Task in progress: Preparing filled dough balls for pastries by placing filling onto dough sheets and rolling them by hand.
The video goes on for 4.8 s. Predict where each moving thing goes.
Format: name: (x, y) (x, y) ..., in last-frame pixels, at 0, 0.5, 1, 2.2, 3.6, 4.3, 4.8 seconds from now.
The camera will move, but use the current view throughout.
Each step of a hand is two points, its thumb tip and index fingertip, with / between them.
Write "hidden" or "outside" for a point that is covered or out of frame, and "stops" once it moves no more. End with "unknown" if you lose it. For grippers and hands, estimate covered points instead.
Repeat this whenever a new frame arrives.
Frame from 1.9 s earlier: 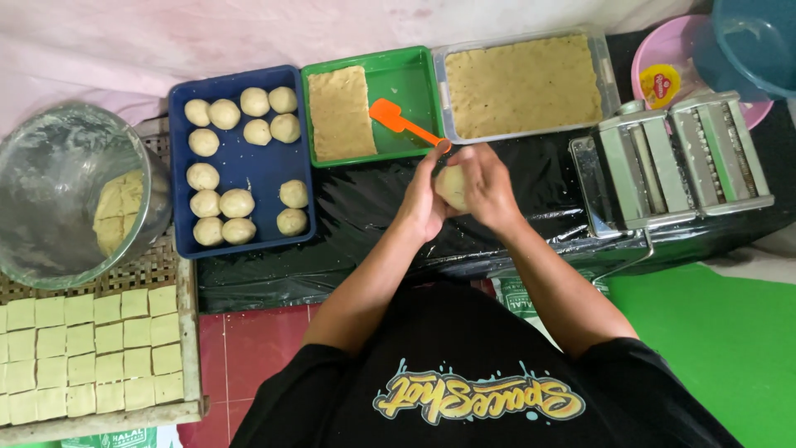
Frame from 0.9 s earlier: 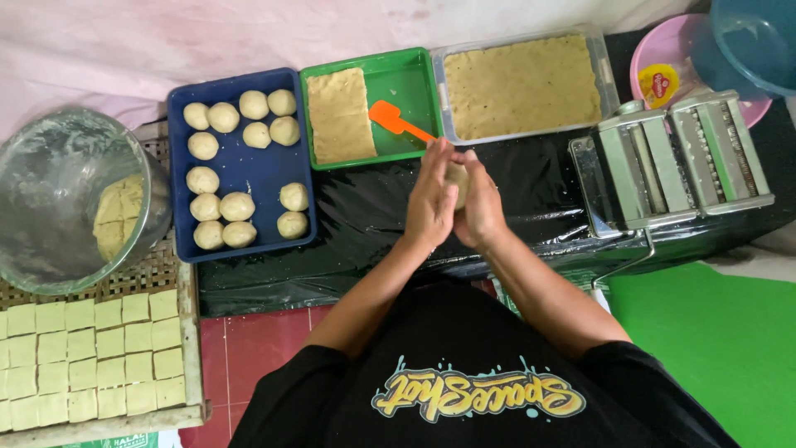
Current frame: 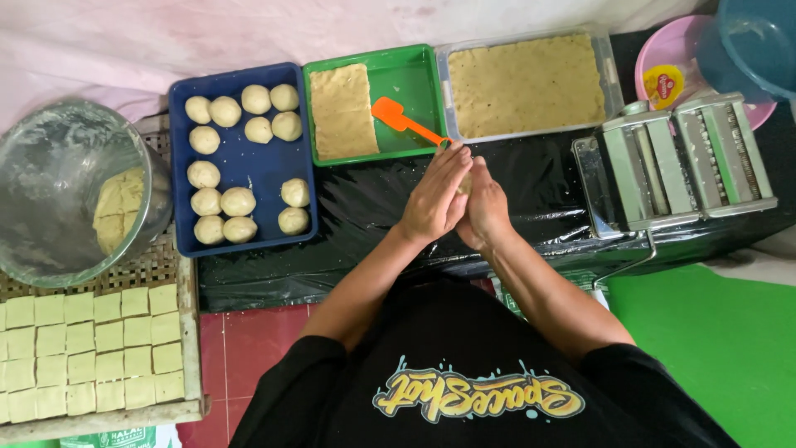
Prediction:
pale dough ball: (464, 184) (469, 209) (461, 197) (442, 214) (449, 206) (440, 204) (443, 204)
left hand: (468, 196)/(474, 158) (467, 214)/(487, 177) (452, 205)/(456, 159) (450, 174)/(456, 158) (440, 227)/(449, 158) (445, 214)/(440, 200) (444, 199)/(449, 181)
right hand: (479, 158)/(453, 165) (485, 150)/(451, 160) (479, 162)/(460, 175) (438, 231)/(449, 196) (444, 206)/(457, 193) (448, 201)/(446, 182) (446, 216)/(451, 203)

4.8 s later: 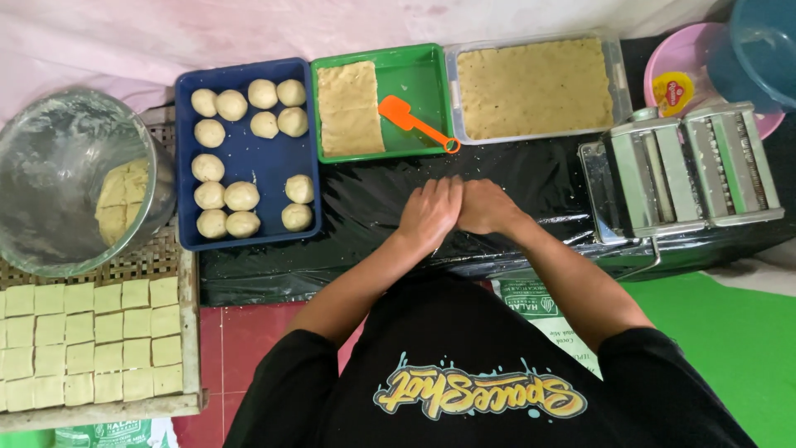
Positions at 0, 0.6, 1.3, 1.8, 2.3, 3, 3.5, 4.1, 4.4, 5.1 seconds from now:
pale dough ball: (448, 203) (451, 204) hidden hidden hidden (479, 197) (466, 194) (446, 194) (448, 197) hidden
pale dough piece: hidden hidden hidden hidden hidden (419, 186) (390, 195) stops
left hand: (450, 198)/(455, 180) (441, 215)/(447, 182) (436, 220)/(439, 201) (440, 206)/(438, 207) (441, 208)/(440, 204) (443, 207)/(426, 176) (425, 177)/(436, 171) (441, 175)/(448, 173) (447, 175)/(435, 143) (436, 169)/(435, 161)
right hand: (451, 215)/(456, 202) (454, 198)/(462, 198) (454, 207)/(457, 198) (451, 232)/(452, 201) (443, 226)/(447, 208) (491, 157)/(458, 177) (481, 155)/(460, 178) (441, 197)/(444, 151) (465, 174)/(456, 148) (432, 195)/(434, 161)

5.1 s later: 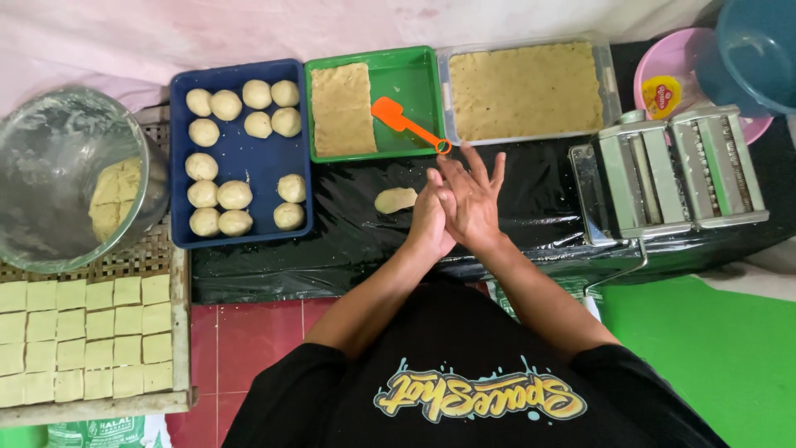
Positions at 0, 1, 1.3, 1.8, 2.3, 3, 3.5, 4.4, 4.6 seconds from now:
pale dough ball: hidden (455, 190) (449, 195) (439, 204) (429, 212) (437, 207) (405, 208) (413, 213) (419, 208)
left hand: (439, 168)/(438, 160) (428, 159)/(425, 141) (447, 165)/(452, 170) (437, 175)/(436, 140) (424, 185)/(432, 199) (422, 181)/(425, 153) (395, 175)/(414, 179) (410, 190)/(415, 184) (393, 192)/(413, 164)
right hand: (435, 195)/(438, 160) (458, 170)/(449, 171) (451, 182)/(449, 139) (458, 174)/(444, 184) (434, 204)/(422, 161) (444, 184)/(433, 179) (440, 189)/(438, 159) (435, 202)/(437, 172) (415, 203)/(423, 181)

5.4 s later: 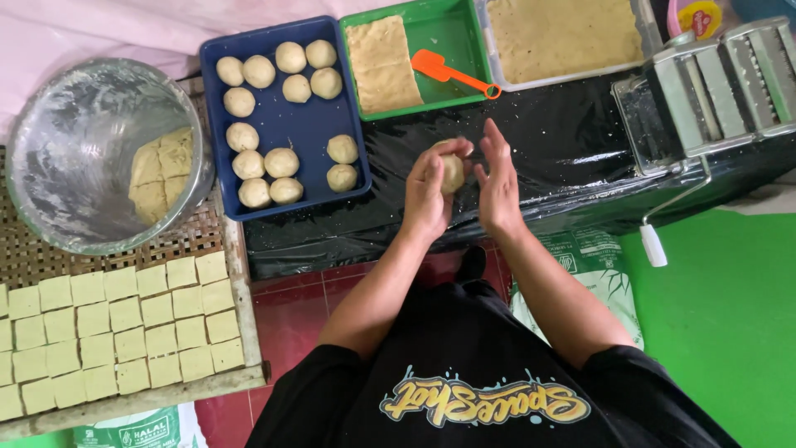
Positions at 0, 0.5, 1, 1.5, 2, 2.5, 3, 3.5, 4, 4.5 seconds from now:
pale dough ball: (451, 173) (456, 186) (453, 185) (449, 184) (454, 185) (446, 183) (452, 179) (458, 174) (412, 175) (367, 176)
left hand: (438, 156)/(454, 143) (425, 162)/(420, 140) (443, 158)/(449, 167) (420, 152)/(417, 126) (448, 155)/(440, 130) (416, 146)/(439, 137) (460, 151)/(449, 115) (430, 142)/(450, 136) (420, 139)/(423, 124) (384, 159)/(378, 137)
right hand: (508, 145)/(492, 122) (475, 155)/(443, 163) (452, 173)/(448, 132) (458, 158)/(442, 154) (494, 158)/(483, 134) (450, 169)/(436, 149) (472, 148)/(466, 131) (463, 149)/(466, 102) (442, 160)/(430, 114) (396, 137)/(386, 133)

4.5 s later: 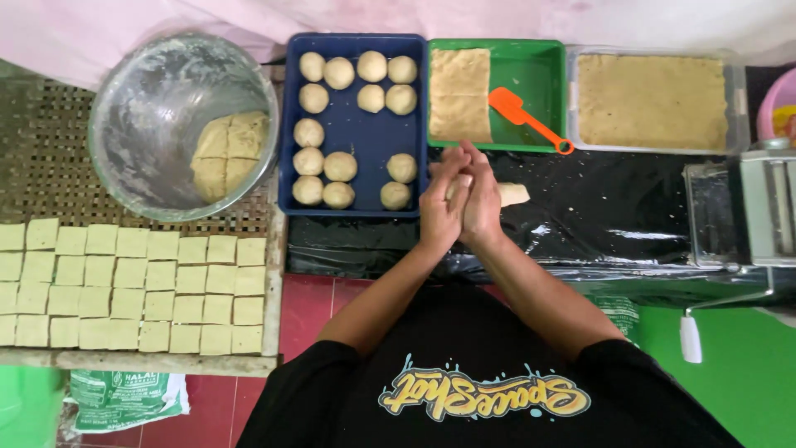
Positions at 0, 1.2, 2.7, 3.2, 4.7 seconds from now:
pale dough ball: (454, 189) (379, 143) (419, 144) stops
pale dough piece: (510, 194) (510, 194) (497, 206) (510, 193) hidden
left hand: (467, 178)/(467, 156) (348, 179)/(353, 166) (501, 206)/(495, 188) (498, 204)/(492, 178) (483, 169)/(489, 168)
right hand: (480, 160)/(467, 154) (374, 154)/(380, 143) (487, 225)/(494, 190) (484, 220)/(515, 172) (492, 192)/(488, 153)

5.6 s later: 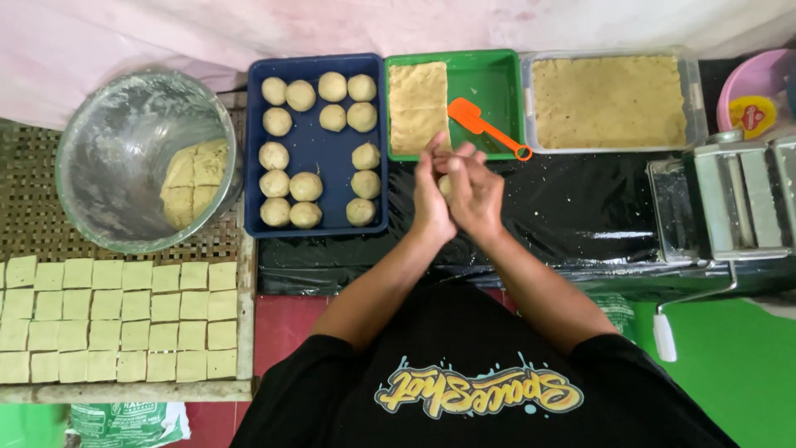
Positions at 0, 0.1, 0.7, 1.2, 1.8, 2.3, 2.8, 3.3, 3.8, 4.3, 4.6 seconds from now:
pale dough piece: (445, 185) (446, 182) (455, 183) (451, 184) (457, 190) hidden hidden hidden hidden (444, 182) (448, 201)
left hand: (429, 154)/(442, 137) (431, 148)/(463, 145) (443, 162)/(456, 149) (446, 172)/(451, 156) (471, 199)/(472, 176) (428, 166)/(439, 158) (456, 178)/(449, 140) (446, 161)/(451, 144) (439, 165)/(434, 132) (437, 158)/(458, 151) (445, 171)/(434, 134)
right hand: (451, 157)/(436, 163) (458, 170)/(445, 144) (453, 186)/(458, 161) (447, 198)/(451, 166) (472, 157)/(452, 155) (442, 183)/(434, 171) (462, 166)/(452, 160) (448, 187)/(446, 143) (454, 190)/(445, 175) (450, 182)/(450, 140) (452, 174)/(438, 149)

